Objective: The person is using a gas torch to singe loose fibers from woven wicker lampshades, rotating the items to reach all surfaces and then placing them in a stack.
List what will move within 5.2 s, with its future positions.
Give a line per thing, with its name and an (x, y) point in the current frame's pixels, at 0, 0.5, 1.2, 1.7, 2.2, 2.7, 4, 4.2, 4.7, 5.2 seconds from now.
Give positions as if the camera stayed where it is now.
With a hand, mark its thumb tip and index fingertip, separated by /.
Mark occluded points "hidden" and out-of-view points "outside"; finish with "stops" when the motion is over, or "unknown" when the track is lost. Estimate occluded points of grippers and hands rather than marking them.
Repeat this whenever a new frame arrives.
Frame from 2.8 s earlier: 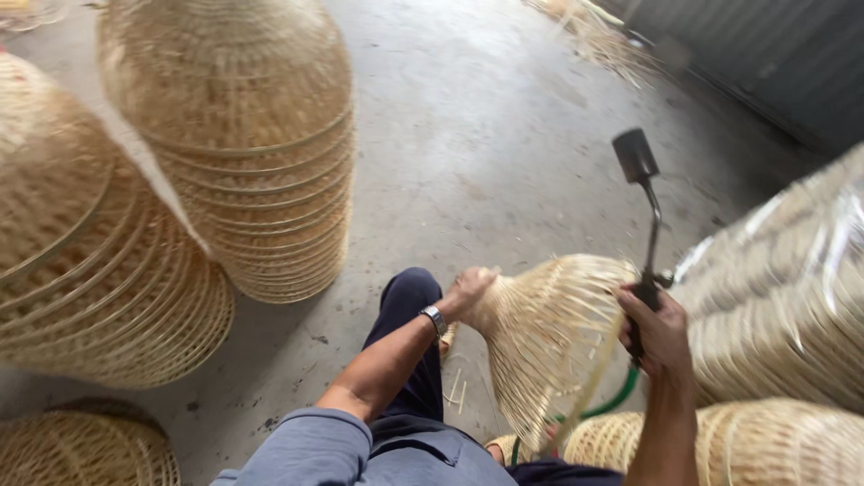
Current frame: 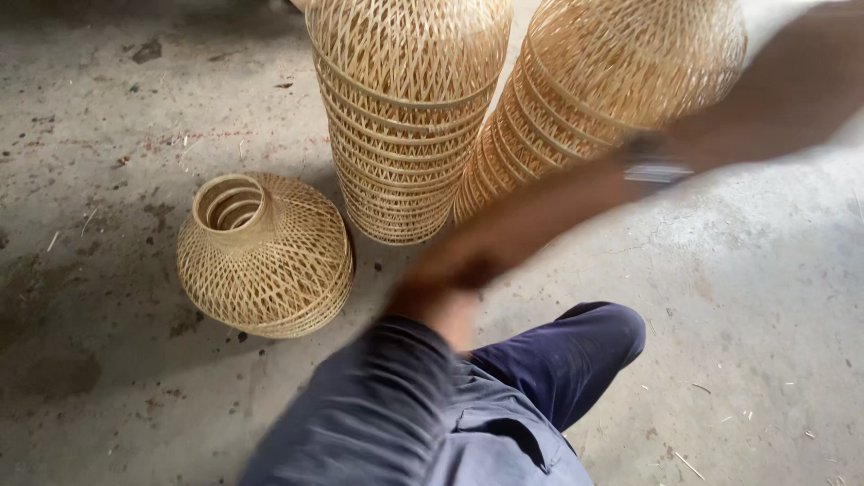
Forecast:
woven wicker lampshade: outside outside outside outside outside outside (662, 396) (663, 393) (655, 392) (637, 387)
right hand: (718, 438)/(717, 442) outside outside outside outside outside outside outside outside outside

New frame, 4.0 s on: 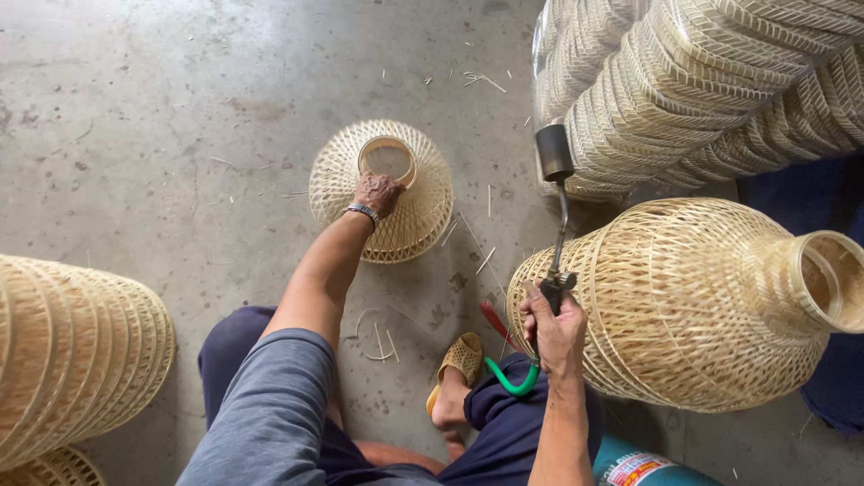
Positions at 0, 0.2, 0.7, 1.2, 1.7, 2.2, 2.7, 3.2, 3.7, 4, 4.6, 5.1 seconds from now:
gas torch with green hose: (560, 240) (542, 226) (530, 221) (516, 217) (506, 242) (467, 241) (423, 244) (472, 249) (484, 236) (494, 212) (437, 148) (401, 164)
woven wicker lampshade: (382, 186) (383, 175) (387, 171) (381, 182) (385, 232) stops
left hand: (393, 190)/(396, 192) (394, 190)/(396, 191) (391, 192)/(399, 170) (389, 187)/(392, 188) (387, 252)/(387, 224) (293, 204)/(292, 207) (292, 203)/(284, 194) (292, 202)/(285, 192) (290, 201)/(283, 190) (291, 201)/(284, 189) (291, 197)/(284, 188) (285, 194)/(278, 182)
right hand: (532, 289)/(530, 289) (519, 283)/(518, 279) (514, 280)/(515, 276) (501, 271)/(502, 277) (508, 293)/(510, 306) (484, 280)/(501, 281) (447, 278)/(470, 273) (491, 279)/(512, 293) (510, 265)/(528, 283) (519, 230)/(534, 246) (457, 157)/(483, 167) (420, 178)/(443, 180)

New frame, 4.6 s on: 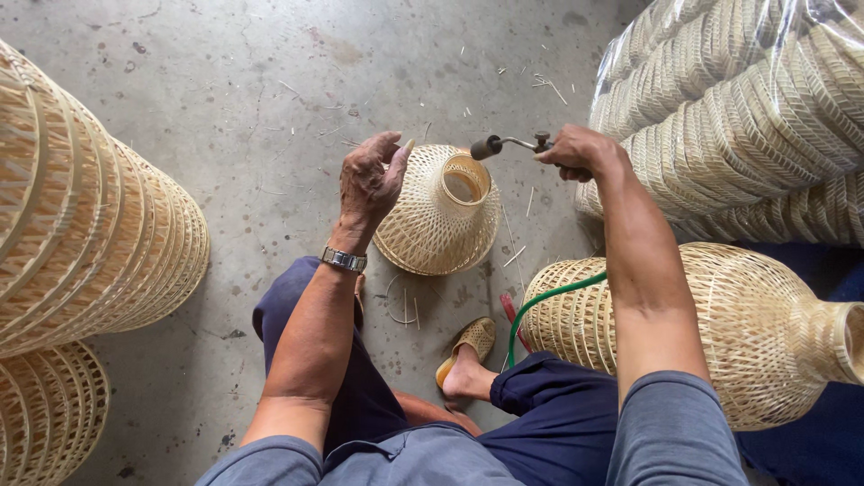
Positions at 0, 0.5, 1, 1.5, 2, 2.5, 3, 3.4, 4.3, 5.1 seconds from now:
gas torch with green hose: (521, 143) (488, 147) (464, 179) (540, 201) (512, 244) (535, 257) (587, 243) (543, 249) (525, 257) (528, 256)
woven wicker lampshade: (440, 207) (440, 207) (440, 207) (440, 207) (440, 207) (437, 209) (432, 206) (440, 146) (381, 116) (412, 63)
left hand: (405, 147)/(398, 136) (401, 143)/(394, 130) (401, 144)/(395, 131) (403, 154)/(398, 143) (412, 169)/(404, 159) (455, 222)/(461, 196) (435, 190)/(436, 188) (382, 133)/(377, 126) (341, 113)/(339, 102) (342, 76)/(352, 72)
right hand: (537, 156)/(558, 172) (501, 165)/(522, 173) (486, 198)/(502, 202) (556, 231)/(580, 244) (543, 275)/(562, 291) (544, 287)/(549, 304) (584, 288)/(579, 305) (546, 324)/(547, 319) (512, 321)/(507, 315) (523, 313)/(521, 320)

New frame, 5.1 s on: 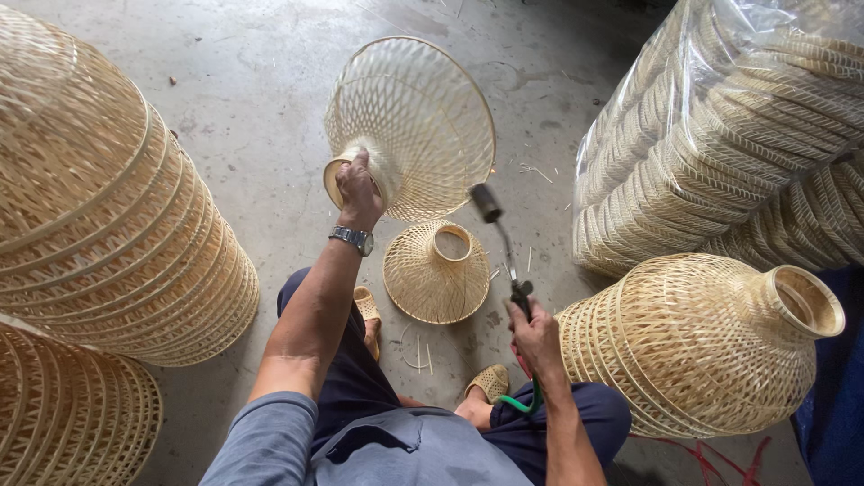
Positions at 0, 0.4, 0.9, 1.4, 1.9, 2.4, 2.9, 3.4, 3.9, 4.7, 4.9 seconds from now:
gas torch with green hose: (508, 254) (478, 257) (509, 236) (511, 237) (493, 240) (499, 237) (491, 238) (478, 237) (481, 245) (489, 236) (487, 236)
woven wicker lampshade: (405, 135) (400, 139) (392, 127) (390, 124) (397, 113) (387, 118) (383, 133) (380, 130) (383, 129) (380, 140) (378, 134)
left hand: (360, 145)/(367, 145) (370, 147)/(367, 139) (350, 135)/(357, 146) (349, 140)/(348, 132) (319, 127)/(336, 123) (337, 132)/(341, 124) (339, 140)/(345, 131) (340, 150)/(344, 141) (343, 152)/(347, 144) (352, 160)/(338, 143) (348, 156)/(347, 142)
right hand: (512, 299)/(515, 312) (499, 311)/(499, 311) (505, 293)/(507, 300) (510, 289)/(512, 297) (501, 298)/(502, 302) (506, 294)/(508, 299) (498, 292)/(499, 296) (497, 290)/(501, 290) (492, 296)/(496, 294) (499, 287)/(502, 291) (502, 289)/(505, 295)

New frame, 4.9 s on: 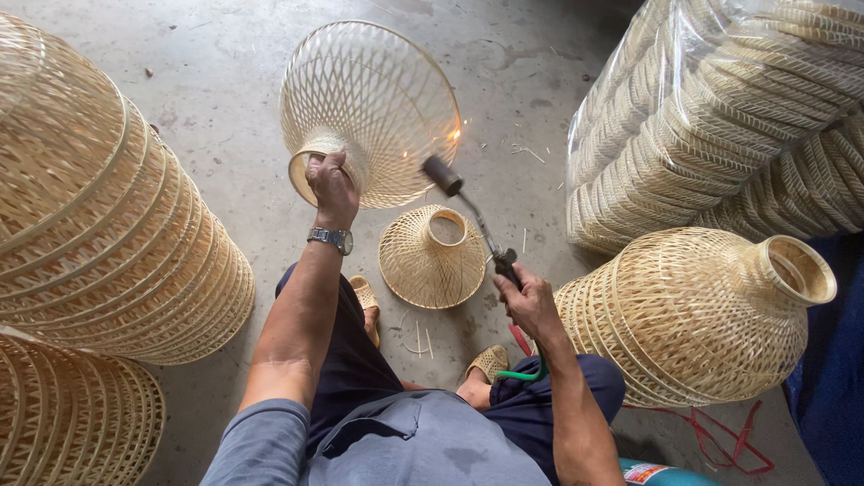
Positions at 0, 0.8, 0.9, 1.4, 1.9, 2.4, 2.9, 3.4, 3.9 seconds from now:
gas torch with green hose: (481, 221) (504, 236) (511, 225) (499, 200) (486, 197) (555, 211) (613, 193) (589, 215) (561, 242)
woven wicker lampshade: (366, 120) (377, 92) (376, 98) (372, 108) (362, 100) (392, 152) (409, 193) (409, 152) (389, 111)
left hand: (336, 144)/(334, 130) (307, 131)/(310, 117) (311, 130)/(313, 116) (315, 136)/(323, 126) (371, 168)/(362, 152) (350, 147)/(345, 114) (322, 135)/(331, 129) (307, 146)/(318, 138) (286, 139)/(295, 125)
right hand: (497, 275)/(501, 280) (507, 284)/(506, 293) (519, 278)/(518, 288) (502, 265)/(503, 272) (500, 257)/(504, 258) (595, 271)/(590, 277) (649, 249)/(647, 267) (623, 263)/(629, 283) (605, 288)/(612, 306)

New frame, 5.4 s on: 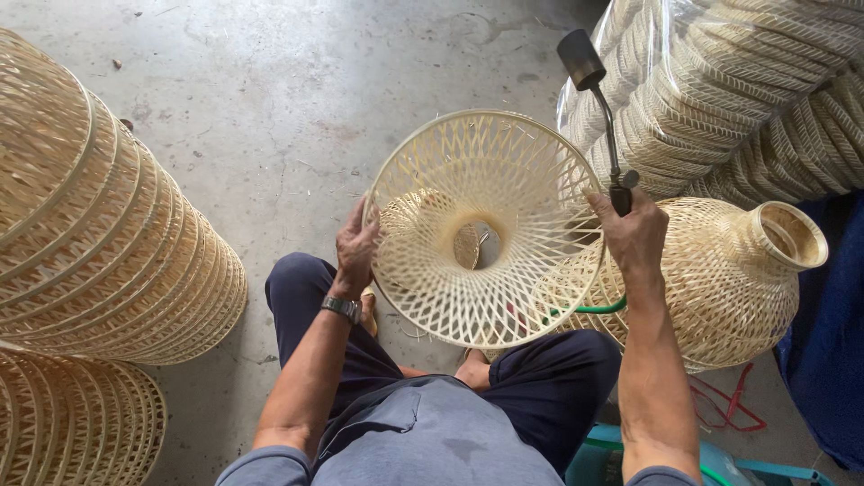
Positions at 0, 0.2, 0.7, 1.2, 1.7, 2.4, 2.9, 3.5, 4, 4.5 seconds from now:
gas torch with green hose: (607, 128) (529, 159) (518, 177) (521, 209) (479, 147) (489, 157) (466, 166) (524, 168) (545, 174) (568, 127)
woven wicker lampshade: (483, 229) (457, 200) (427, 127) (416, 78) (443, 86) (469, 89) (468, 69) (421, 44) (402, 43) (435, 79)
left hand: (376, 219)/(368, 194) (368, 181)/(359, 151) (331, 134)/(317, 98) (311, 83)/(305, 39) (335, 77)/(336, 36) (358, 82)/(358, 41) (343, 76)/(337, 38) (295, 48)/(284, 4) (280, 58)/(266, 14) (311, 78)/(301, 42)
right hand: (588, 194)/(612, 214) (546, 221)/(550, 222) (522, 226)/(533, 236) (540, 255)/(556, 262) (501, 196)/(517, 203) (513, 199)/(534, 209) (493, 224)/(507, 232) (534, 221)/(548, 232) (546, 234)/(554, 246) (561, 192)/(563, 211)

